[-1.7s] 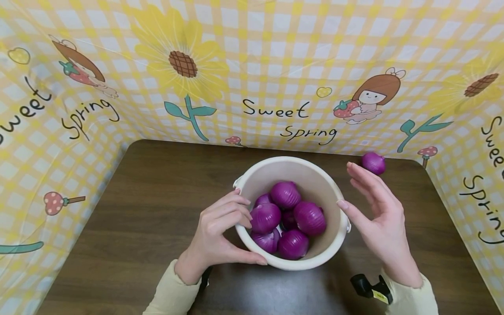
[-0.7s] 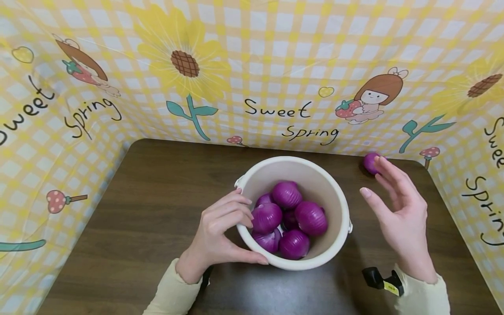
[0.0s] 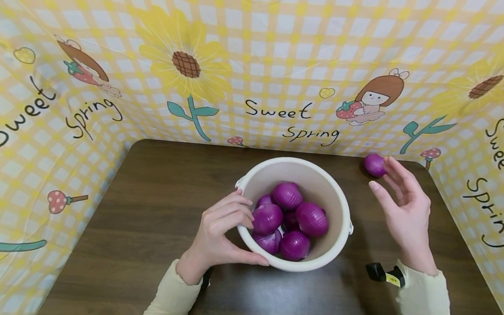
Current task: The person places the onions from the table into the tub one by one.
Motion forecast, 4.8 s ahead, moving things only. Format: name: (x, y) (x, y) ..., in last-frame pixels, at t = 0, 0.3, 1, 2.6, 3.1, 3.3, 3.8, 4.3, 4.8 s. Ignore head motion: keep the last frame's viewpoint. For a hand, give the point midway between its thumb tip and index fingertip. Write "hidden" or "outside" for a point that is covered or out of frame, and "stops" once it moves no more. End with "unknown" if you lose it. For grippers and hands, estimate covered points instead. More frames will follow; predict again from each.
right hand: (370, 172) (372, 172) (380, 171) (380, 165) (379, 159) (379, 157) (373, 160) stops

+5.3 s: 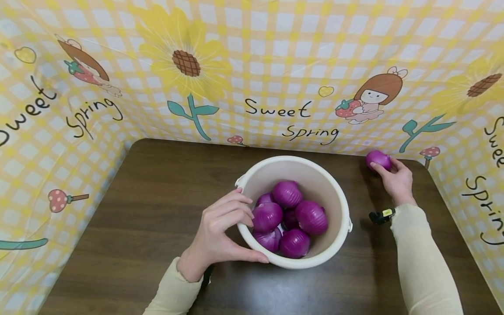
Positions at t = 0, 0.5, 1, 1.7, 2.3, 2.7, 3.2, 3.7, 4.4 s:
purple onion: (378, 162) (380, 161) (382, 157) (383, 153) (381, 151) (380, 151) (379, 150) (377, 147) (369, 151)
right hand: (372, 159) (373, 158) (376, 155) (378, 150) (377, 149) (374, 151) (373, 150) (371, 149) (365, 153)

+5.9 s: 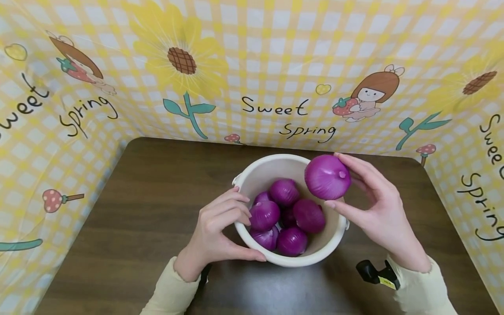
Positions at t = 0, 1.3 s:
purple onion: (328, 178) (279, 204)

